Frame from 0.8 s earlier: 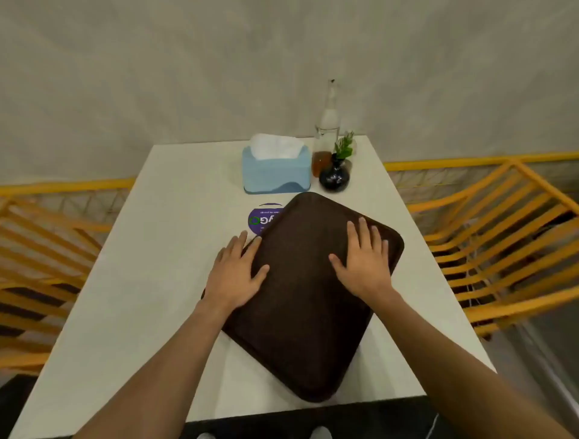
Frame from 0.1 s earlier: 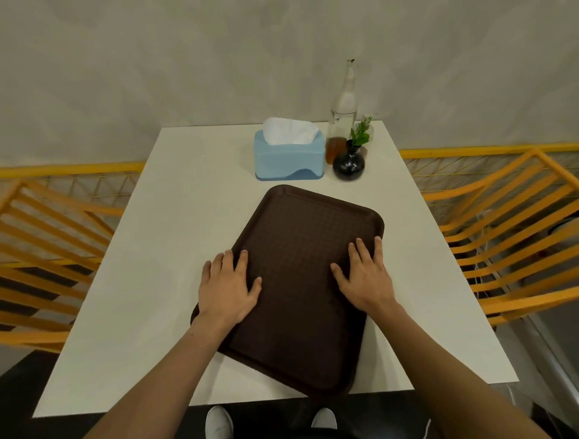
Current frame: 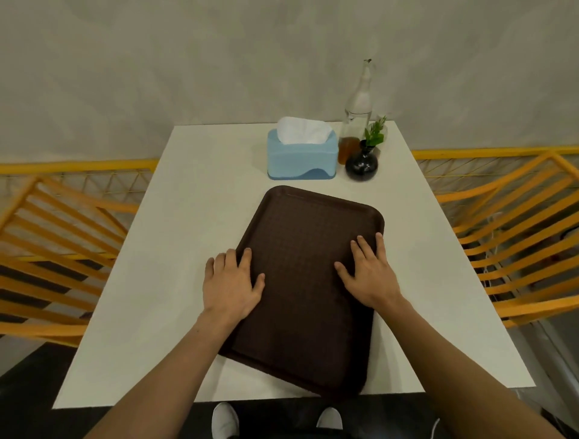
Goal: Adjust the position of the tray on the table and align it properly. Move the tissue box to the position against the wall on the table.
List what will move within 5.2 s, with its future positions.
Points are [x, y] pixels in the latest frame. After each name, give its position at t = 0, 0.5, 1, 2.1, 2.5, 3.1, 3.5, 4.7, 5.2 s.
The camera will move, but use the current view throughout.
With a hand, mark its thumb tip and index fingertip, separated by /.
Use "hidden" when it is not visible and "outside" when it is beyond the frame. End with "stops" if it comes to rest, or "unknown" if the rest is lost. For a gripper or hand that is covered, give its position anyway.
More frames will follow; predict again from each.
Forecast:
dark brown plastic tray: [303, 282] [272, 283] [241, 270] [199, 253] [199, 250] [198, 261] [199, 260] [190, 254] [190, 254]
left hand: [261, 273]/[244, 250] [228, 282]/[221, 253] [192, 272]/[188, 246] [143, 260]/[124, 236] [144, 259]/[124, 235] [142, 271]/[122, 244] [141, 269]/[121, 243] [131, 240]/[122, 222] [272, 174]/[241, 141]
right hand: [337, 261]/[356, 241] [333, 276]/[355, 255] [289, 270]/[313, 251] [235, 260]/[263, 233] [234, 260]/[263, 234] [235, 270]/[263, 243] [239, 268]/[265, 243] [248, 250]/[275, 231] [314, 169]/[329, 150]

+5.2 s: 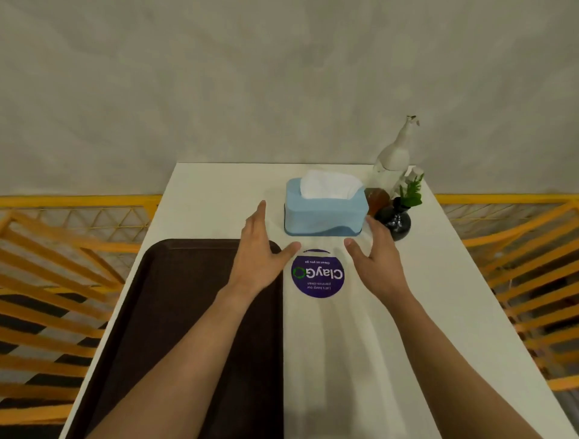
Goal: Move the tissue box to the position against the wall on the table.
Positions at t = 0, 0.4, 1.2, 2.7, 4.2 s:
light blue tissue box: [326, 205] [326, 204] [319, 204] [202, 180] [206, 161]
left hand: [300, 244]/[263, 201] [322, 224]/[281, 193] [313, 218]/[289, 198] [181, 192]/[164, 171] [186, 177]/[172, 165]
right hand: [348, 237]/[365, 214] [345, 223]/[371, 200] [338, 226]/[355, 205] [216, 194]/[235, 175] [221, 174]/[237, 163]

